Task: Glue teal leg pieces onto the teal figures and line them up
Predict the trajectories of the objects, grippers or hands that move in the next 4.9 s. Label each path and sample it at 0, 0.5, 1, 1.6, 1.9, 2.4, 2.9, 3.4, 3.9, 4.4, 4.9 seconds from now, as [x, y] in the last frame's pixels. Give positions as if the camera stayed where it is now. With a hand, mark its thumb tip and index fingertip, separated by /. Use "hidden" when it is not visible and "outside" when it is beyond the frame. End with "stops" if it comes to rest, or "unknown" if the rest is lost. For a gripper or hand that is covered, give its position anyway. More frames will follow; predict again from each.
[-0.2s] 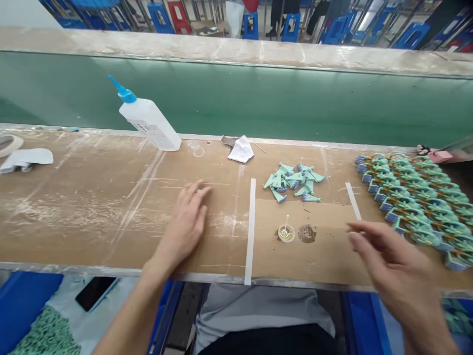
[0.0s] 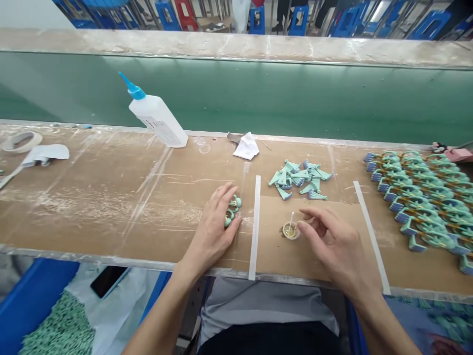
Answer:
teal ring figure with gold stem: [228, 217] [224, 221] [233, 228] [272, 242] [276, 246] stops
white cotton swab: [291, 221] [301, 229] [301, 233] [299, 234] [312, 236] [304, 239] [306, 239] [305, 238] [305, 242] [308, 243] [309, 244]
left hand: [237, 215]/[240, 189] [229, 223]/[229, 212] [241, 235]/[241, 213] [278, 241]/[284, 240] [286, 246]/[289, 244] [288, 249]/[291, 246] stops
right hand: [299, 222]/[297, 215] [300, 229]/[298, 233] [307, 233]/[303, 239] [310, 237]/[302, 241] [320, 235]/[317, 234] [309, 238]/[306, 248] [312, 239]/[307, 245] [308, 238]/[305, 244] [310, 240]/[306, 250] [312, 243]/[311, 252] [312, 243]/[312, 253]

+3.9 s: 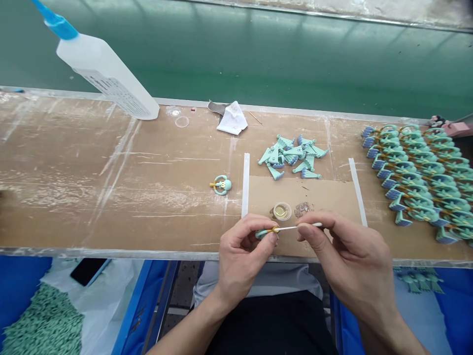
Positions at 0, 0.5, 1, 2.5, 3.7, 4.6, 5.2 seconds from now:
white cotton swab: [299, 227] [301, 228] [302, 228] [303, 227] [315, 219] [287, 200] [287, 200]
teal leg piece with blue foot: [310, 175] [310, 175] [310, 175] [310, 175] [310, 175] [313, 174] [314, 191]
right hand: [303, 224]/[298, 234] [305, 226]/[303, 236] [305, 226]/[304, 237] [307, 224]/[304, 236] [319, 216]/[319, 217] [329, 177]/[319, 176] [319, 187]/[313, 186]

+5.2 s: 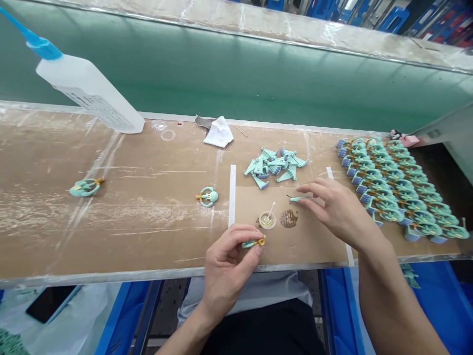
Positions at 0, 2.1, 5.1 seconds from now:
teal ring figure with gold stem: [251, 243] [309, 255] hidden
teal ring figure with gold stem: [208, 197] [208, 197] [232, 239]
teal leg piece with blue foot: [297, 199] [314, 284] hidden
left hand: [261, 244]/[265, 243] [265, 238]/[262, 243] [237, 240]/[240, 229]
right hand: [301, 196]/[296, 194] [299, 271]/[296, 271] unknown

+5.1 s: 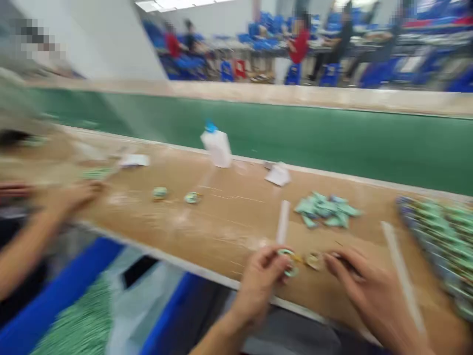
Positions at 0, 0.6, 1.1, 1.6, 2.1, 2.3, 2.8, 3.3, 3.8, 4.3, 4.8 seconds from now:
teal ring figure with gold stem: [288, 262] [295, 256] [306, 265] [312, 267] [314, 270] stops
white cotton swab: hidden [336, 265] [334, 267] [347, 274] [341, 276] [341, 275] [346, 276] [344, 275] [344, 278] stops
left hand: [299, 261]/[295, 257] [298, 256]/[299, 256] [312, 269]/[314, 269] [322, 278]/[322, 278] [325, 282]/[324, 281] [324, 282]/[323, 281] [322, 279]/[323, 281] [323, 280]/[323, 281] stops

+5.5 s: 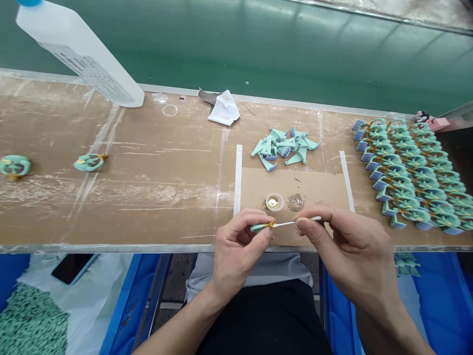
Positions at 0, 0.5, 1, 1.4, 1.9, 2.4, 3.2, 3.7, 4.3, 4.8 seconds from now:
teal ring figure with gold stem: [261, 227] [261, 227] [260, 227] [261, 228] [264, 228] [269, 239] [262, 240] [244, 231] [263, 229] [270, 235]
white cotton swab: [296, 222] [301, 219] [297, 221] [295, 220] [300, 200] [283, 204] [269, 191] stops
teal leg piece with blue foot: [312, 145] [312, 145] [312, 145] [312, 145] [312, 145] [312, 145] [312, 145] [312, 145] [315, 185] [297, 246]
left hand: [274, 228]/[276, 227] [274, 228]/[276, 227] [274, 229]/[276, 227] [275, 230]/[276, 230] [270, 221]/[274, 222] [273, 220]/[275, 241] [269, 220]/[270, 236] [244, 216]/[249, 231] [265, 225]/[271, 224] [281, 234]/[288, 227]
right hand: [301, 218]/[297, 232] [306, 218]/[304, 230] [302, 218]/[300, 230] [299, 215]/[295, 226] [304, 200]/[301, 206] [288, 207]/[288, 200] [332, 168]/[329, 169] [322, 145]/[315, 140] [311, 183]/[308, 191] [296, 232]/[290, 243]

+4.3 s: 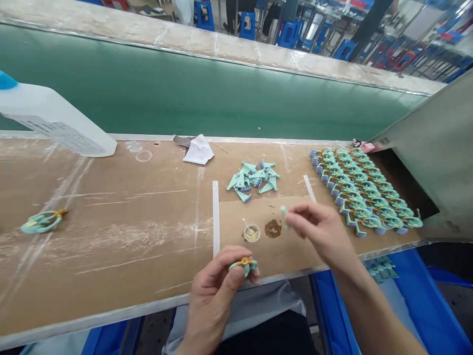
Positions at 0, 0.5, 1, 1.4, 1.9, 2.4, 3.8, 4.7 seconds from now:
teal ring figure with gold stem: [244, 266] [252, 270] [259, 277] [255, 267] hidden hidden [306, 157] [306, 157]
white cotton swab: [247, 226] [247, 226] [247, 226] [247, 226] [247, 226] [247, 226] hidden [263, 230]
teal leg piece with blue foot: [285, 213] [273, 279] [276, 291] [269, 293] [282, 282] [313, 279] [294, 158] [294, 158]
teal ring figure with gold stem: [43, 222] [43, 222] [43, 222] [43, 222] hidden hidden [39, 232] [193, 229]
teal ring figure with gold stem: hidden outside outside outside hidden hidden hidden [165, 242]
left hand: [244, 262]/[250, 259] [261, 267]/[265, 260] [254, 277]/[269, 270] [249, 277]/[265, 269] unknown
right hand: [282, 212]/[282, 218] [271, 264]/[271, 275] [271, 265]/[277, 285] [265, 266]/[272, 285] [258, 299]/[262, 292] [282, 288]/[285, 285] [284, 191]/[284, 190] [262, 229]/[261, 235]

